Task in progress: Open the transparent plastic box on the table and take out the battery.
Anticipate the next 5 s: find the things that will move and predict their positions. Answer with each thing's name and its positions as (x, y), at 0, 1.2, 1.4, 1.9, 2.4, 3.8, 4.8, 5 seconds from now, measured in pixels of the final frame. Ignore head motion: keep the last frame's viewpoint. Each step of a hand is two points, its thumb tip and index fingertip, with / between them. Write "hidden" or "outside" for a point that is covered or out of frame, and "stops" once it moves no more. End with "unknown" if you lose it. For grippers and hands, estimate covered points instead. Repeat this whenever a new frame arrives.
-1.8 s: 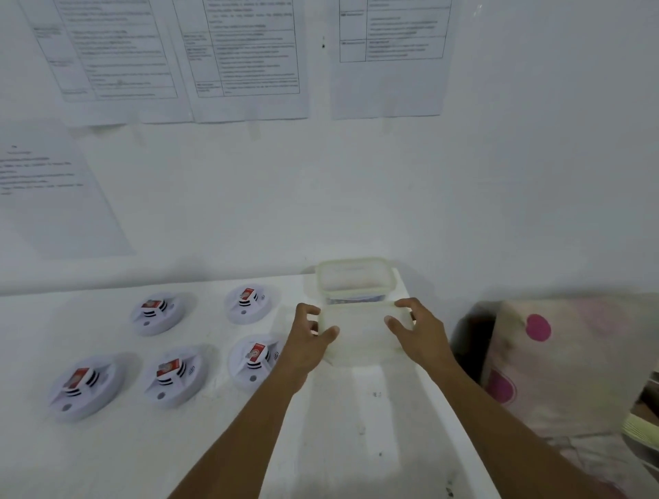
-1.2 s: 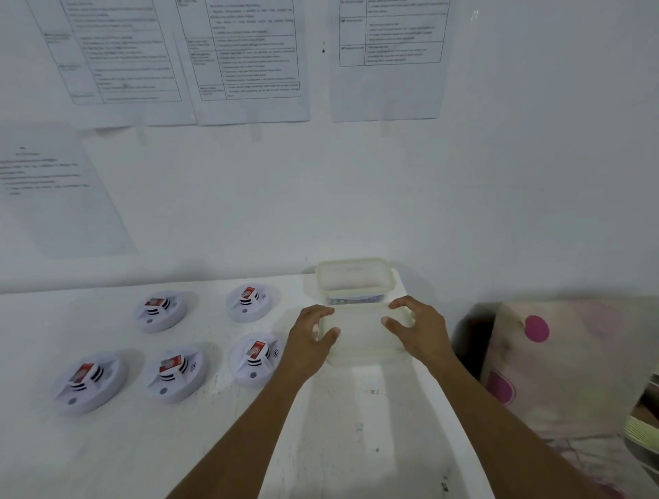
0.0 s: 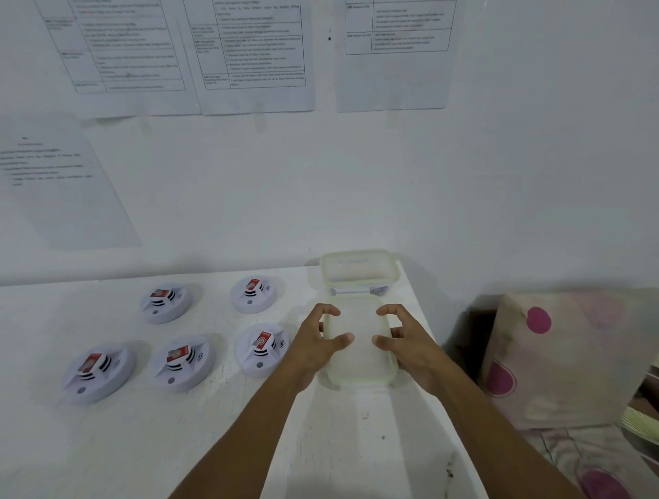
larger clear plastic box: (358, 348) (368, 356) (370, 350) (369, 341) (361, 341) (399, 338) (365, 334) (368, 335)
larger clear green-rimmed lid: (357, 337) (368, 345) (370, 338) (369, 323) (361, 289) (335, 318) (366, 347) (365, 347)
left hand: (354, 333)/(341, 314) (355, 349)/(333, 307) (362, 344)/(330, 306) (330, 317)/(314, 292) (298, 276)/(306, 272) (296, 327)/(293, 306) (322, 323)/(319, 318) (314, 306)/(312, 304)
right hand: (373, 336)/(376, 316) (372, 322)/(375, 290) (390, 329)/(407, 303) (393, 324)/(413, 297) (422, 287)/(417, 269) (448, 328)/(444, 313) (408, 322)/(406, 327) (409, 307)/(412, 305)

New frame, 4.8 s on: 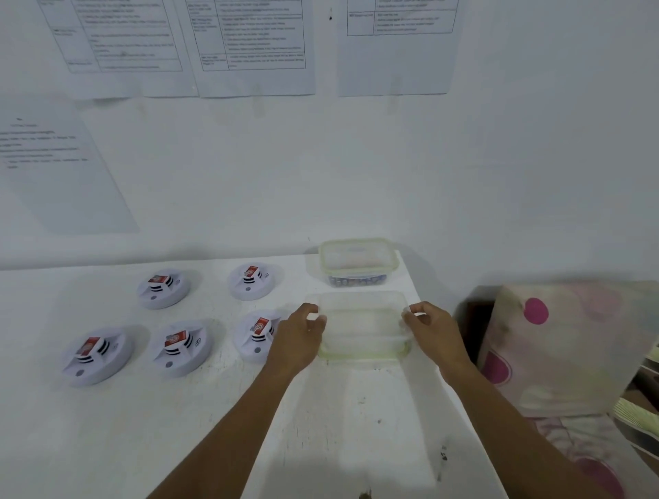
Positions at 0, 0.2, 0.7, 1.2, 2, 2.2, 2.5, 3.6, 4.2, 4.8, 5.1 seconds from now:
small clear green-rimmed lid: (358, 256) (358, 256) (357, 254) (358, 251) (352, 259) (352, 259) (350, 258) (361, 261) (355, 233) (347, 247) (321, 244)
left hand: (320, 310)/(317, 306) (312, 293)/(311, 291) (330, 249)/(327, 245) (332, 256)/(329, 244) (340, 252)/(329, 244) (341, 256)/(328, 245) (341, 252)/(321, 235) (326, 264)/(314, 245) (313, 236)/(306, 212) (309, 244)/(301, 235) (285, 245)/(272, 232)
right hand: (407, 310)/(404, 315) (407, 295)/(411, 293) (384, 250)/(391, 242) (382, 253)/(389, 239) (361, 256)/(380, 242) (361, 257)/(382, 241) (361, 254)/(381, 235) (385, 257)/(406, 240) (395, 224)/(401, 214) (384, 239)/(393, 213) (384, 254)/(392, 237)

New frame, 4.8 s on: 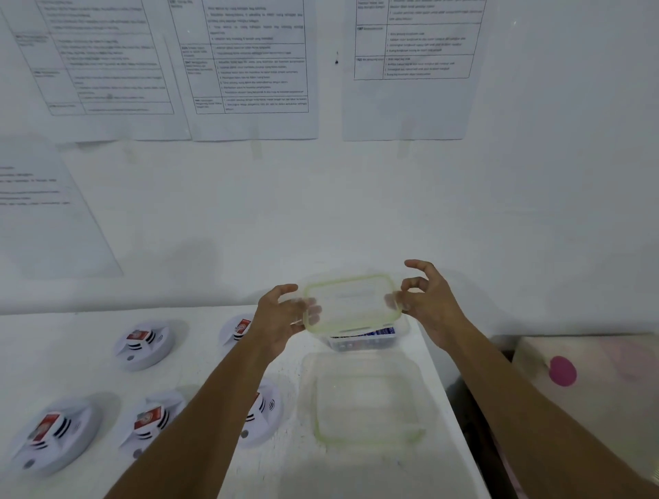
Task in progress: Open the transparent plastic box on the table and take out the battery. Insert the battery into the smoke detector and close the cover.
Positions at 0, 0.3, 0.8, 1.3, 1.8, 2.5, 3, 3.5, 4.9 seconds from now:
small clear box of batteries: (362, 331) (362, 331) (378, 325) (358, 323) stops
small clear green-rimmed lid: (351, 303) (322, 298) (290, 293) (356, 331) stops
round white smoke detector: (261, 412) (261, 412) (261, 412) (261, 412) (261, 412) (261, 412) (261, 412) (261, 412) (152, 415)
left hand: (309, 301)/(300, 288) (281, 301)/(268, 284) (258, 300)/(242, 285) (312, 329)/(309, 310) (317, 314)/(315, 306) (321, 317)/(317, 307) (331, 386)/(325, 361) (309, 372)/(297, 347) (163, 363)/(206, 358)
right hand: (393, 298)/(403, 267) (393, 311)/(401, 290) (425, 313)/(425, 293) (402, 320)/(408, 302) (393, 321)/(400, 313) (413, 321)/(411, 315) (415, 385)/(411, 372) (404, 371)/(403, 357) (188, 416)/(194, 394)

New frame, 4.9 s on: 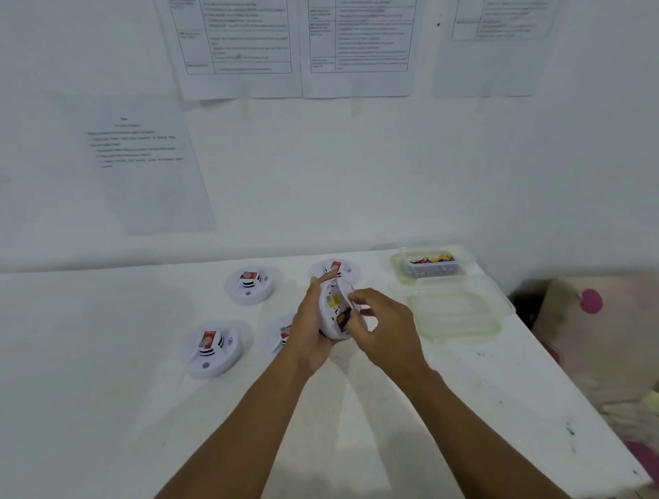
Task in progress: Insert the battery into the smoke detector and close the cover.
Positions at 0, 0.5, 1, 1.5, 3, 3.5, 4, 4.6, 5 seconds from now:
round white smoke detector: (335, 308) (322, 296) (340, 291) (347, 286) (394, 281) (397, 273) (413, 265) (405, 270) (405, 269)
white smoke detector cover plate: (346, 300) (363, 332) (369, 343) stops
blue and yellow battery: (344, 315) (327, 302) (345, 299) (351, 293) (430, 310) stops
blue and yellow battery: (344, 322) (329, 310) (345, 306) (352, 300) (394, 296) (396, 288) (413, 282) (444, 307) (433, 312)
left hand: (320, 278)/(349, 275) (301, 276)/(316, 263) (321, 273)/(336, 263) (328, 269)/(343, 261) (366, 261)/(383, 256) (372, 258)/(383, 247) (385, 250)/(397, 239) (377, 254)/(388, 245) (378, 255)/(388, 245)
right hand: (351, 313)/(349, 300) (379, 314)/(365, 314) (349, 306)/(348, 293) (344, 302)/(357, 290) (438, 287)/(428, 285) (412, 286)/(406, 282) (426, 272)/(426, 275) (441, 300)/(443, 295) (452, 297)/(441, 297)

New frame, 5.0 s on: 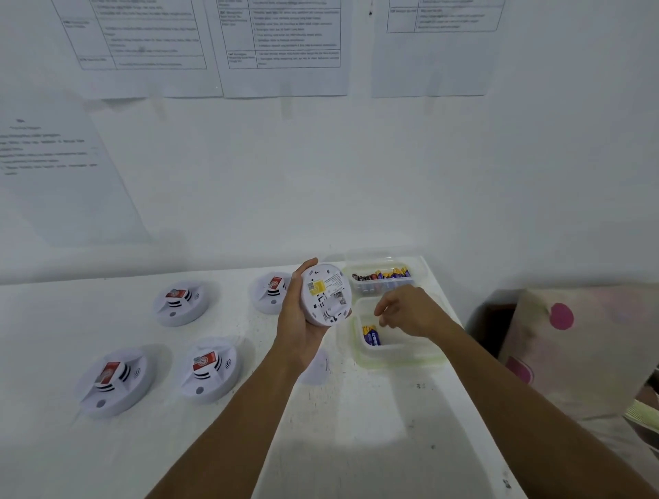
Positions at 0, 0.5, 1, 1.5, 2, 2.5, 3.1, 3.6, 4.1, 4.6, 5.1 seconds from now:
round white smoke detector: (325, 294) (319, 282) (317, 281) (311, 282) (302, 276) (311, 272) (308, 275) (300, 298) (240, 320) (229, 335) (267, 333)
white smoke detector cover plate: (314, 367) (314, 367) (314, 367) (314, 367) (314, 367) (314, 367) (314, 367) (314, 367) (299, 361) (305, 348) (296, 318)
black battery: hidden hidden (363, 272) (321, 294) (312, 290) (318, 285) (317, 288) (285, 310) (248, 336) (238, 350) hidden
black battery: hidden hidden hidden hidden hidden (358, 278) (347, 255) (305, 302) (245, 328) (235, 342) hidden
left hand: (304, 275)/(318, 263) (302, 264)/(315, 254) (298, 263)/(312, 253) (289, 261)/(307, 251) (281, 256)/(298, 246) (288, 253)/(305, 244) (289, 254)/(305, 245) (279, 275)/(295, 264) (217, 296)/(237, 285) (204, 311)/(227, 298) (243, 308)/(273, 295)
right hand: (394, 320)/(382, 319) (366, 274)/(360, 271) (365, 267)/(364, 264) (331, 283)/(334, 287) (356, 266)/(348, 265) (362, 276)/(360, 276) (353, 247)/(348, 244) (297, 314)/(306, 293) (286, 374)/(287, 344) (282, 369)/(295, 334) (273, 318)/(289, 290)

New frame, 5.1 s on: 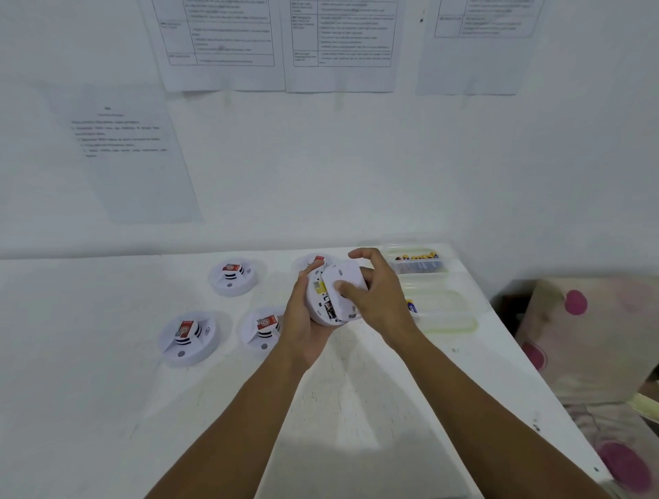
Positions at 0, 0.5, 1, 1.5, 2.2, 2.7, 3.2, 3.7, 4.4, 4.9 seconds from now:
round white smoke detector: (332, 293) (330, 291) (331, 290) (330, 291) (334, 286) (342, 290) (344, 294) (345, 296) stops
left hand: (314, 271)/(335, 262) (306, 269)/(329, 261) (306, 270)/(328, 263) (316, 270)/(336, 264) (323, 269)/(330, 258) (333, 289)/(319, 270) (331, 294)/(320, 277) (331, 293)/(325, 272) (341, 302)/(335, 278) (342, 302)/(335, 279)
right hand: (338, 281)/(351, 257) (324, 300)/(328, 279) (325, 294)/(327, 277) (325, 286)/(330, 276) (343, 285)/(355, 260) (345, 307)/(360, 271) (344, 313)/(362, 272) (343, 314)/(356, 278) stops

